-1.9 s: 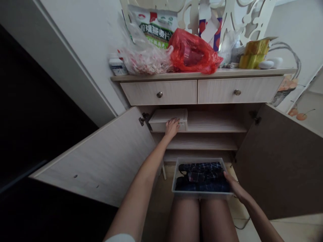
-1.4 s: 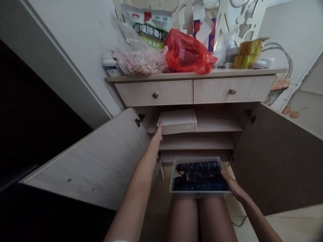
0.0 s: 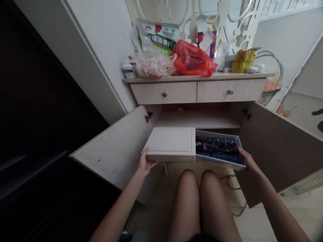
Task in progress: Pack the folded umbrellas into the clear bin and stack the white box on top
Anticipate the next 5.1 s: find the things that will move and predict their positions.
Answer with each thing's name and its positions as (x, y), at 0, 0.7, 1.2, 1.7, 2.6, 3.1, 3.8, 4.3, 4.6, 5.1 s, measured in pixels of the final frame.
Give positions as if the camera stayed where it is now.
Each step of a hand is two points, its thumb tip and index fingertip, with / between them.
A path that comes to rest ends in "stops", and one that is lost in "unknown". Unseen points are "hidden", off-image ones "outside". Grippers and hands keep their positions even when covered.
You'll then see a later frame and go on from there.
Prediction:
white box: (171, 144) (190, 148) (196, 127) (197, 119) (195, 114) stops
light wood cabinet door: (121, 149) (121, 149) (121, 149) (121, 149) (121, 149) (121, 149) (121, 149) (121, 149) (133, 149) (153, 149)
light wood cabinet door: (278, 151) (278, 151) (278, 151) (278, 151) (278, 151) (278, 151) (278, 151) (278, 151) (266, 149) (243, 146)
left hand: (148, 149)/(150, 148) (167, 152)/(169, 152) (176, 129)/(177, 131) (181, 120)/(180, 123) (184, 119)/(183, 118) (184, 117)/(182, 116) (182, 117)/(181, 116) unknown
right hand: (236, 148)/(233, 148) (222, 146)/(219, 148) unknown

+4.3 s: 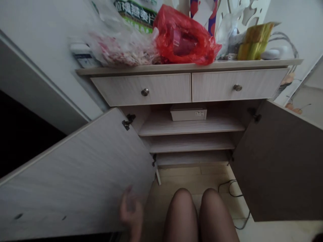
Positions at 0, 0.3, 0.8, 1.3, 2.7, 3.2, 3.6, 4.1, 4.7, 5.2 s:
light wood cabinet door: (86, 178) (103, 174) (134, 168) (161, 145) (159, 139) (157, 145) (157, 145) (157, 145) (157, 145) (158, 141)
light wood cabinet door: (280, 161) (273, 161) (256, 161) (226, 142) (226, 137) (228, 142) (228, 142) (228, 142) (228, 142) (225, 141)

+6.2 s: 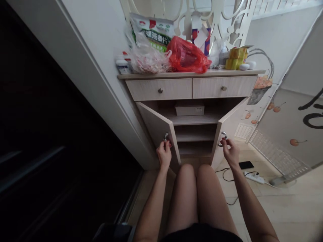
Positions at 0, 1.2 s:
light wood cabinet door: (160, 134) (122, 142)
light wood cabinet door: (227, 131) (258, 138)
left hand: (168, 142)/(169, 144) (158, 146)/(149, 136)
right hand: (222, 140)/(220, 141) (259, 153)/(271, 144)

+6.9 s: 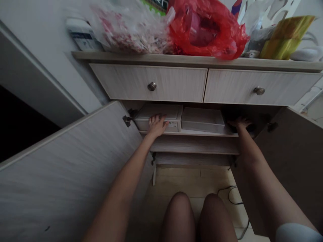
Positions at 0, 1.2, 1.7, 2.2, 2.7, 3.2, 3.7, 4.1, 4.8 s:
light wood cabinet door: (83, 178) (83, 178) (83, 178) (106, 176) (157, 152) (163, 142) (162, 140) (162, 139) (161, 149)
light wood cabinet door: (290, 168) (290, 168) (290, 168) (274, 167) (239, 148) (232, 141) (233, 140) (235, 141) (246, 153)
right hand: (226, 119)/(242, 114) (227, 136)/(224, 126) unknown

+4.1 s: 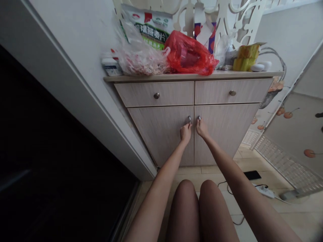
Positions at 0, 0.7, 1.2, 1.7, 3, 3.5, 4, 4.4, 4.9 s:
light wood cabinet door: (165, 136) (165, 139) (165, 139) (165, 139) (149, 155) (128, 160) (103, 166) stops
light wood cabinet door: (224, 134) (225, 138) (225, 138) (225, 138) (246, 153) (277, 159) (283, 157) stops
left hand: (191, 125)/(192, 127) (180, 125)/(180, 137) (179, 115)/(182, 129) (184, 117)/(187, 130) (148, 173)/(148, 171) unknown
right hand: (197, 119)/(196, 121) (207, 118)/(210, 128) (215, 113)/(212, 127) (209, 115)/(206, 127) (252, 170)/(248, 168) (310, 185)/(318, 196) (257, 146)/(257, 142) (214, 122)/(212, 120) (217, 130)/(217, 131)

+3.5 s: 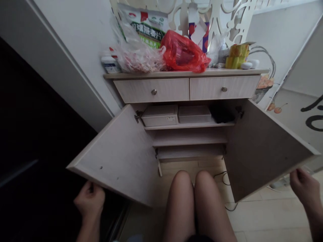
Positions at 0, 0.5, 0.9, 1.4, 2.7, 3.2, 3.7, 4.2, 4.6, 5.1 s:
clear plastic bin: (194, 114) (194, 114) (195, 114) (196, 118) (195, 161) stops
navy folded umbrella: hidden hidden hidden hidden hidden (217, 113) (207, 127) (194, 153) stops
light wood cabinet door: (128, 151) (106, 156) stops
right hand: (287, 167)/(293, 176) (243, 136)/(243, 132) (208, 117)/(207, 116) (211, 124)/(211, 125) (216, 128)/(217, 126) (217, 121)/(217, 117) (218, 131)/(218, 128) (204, 153)/(204, 151) (203, 144)/(203, 141) (220, 121)/(222, 118)

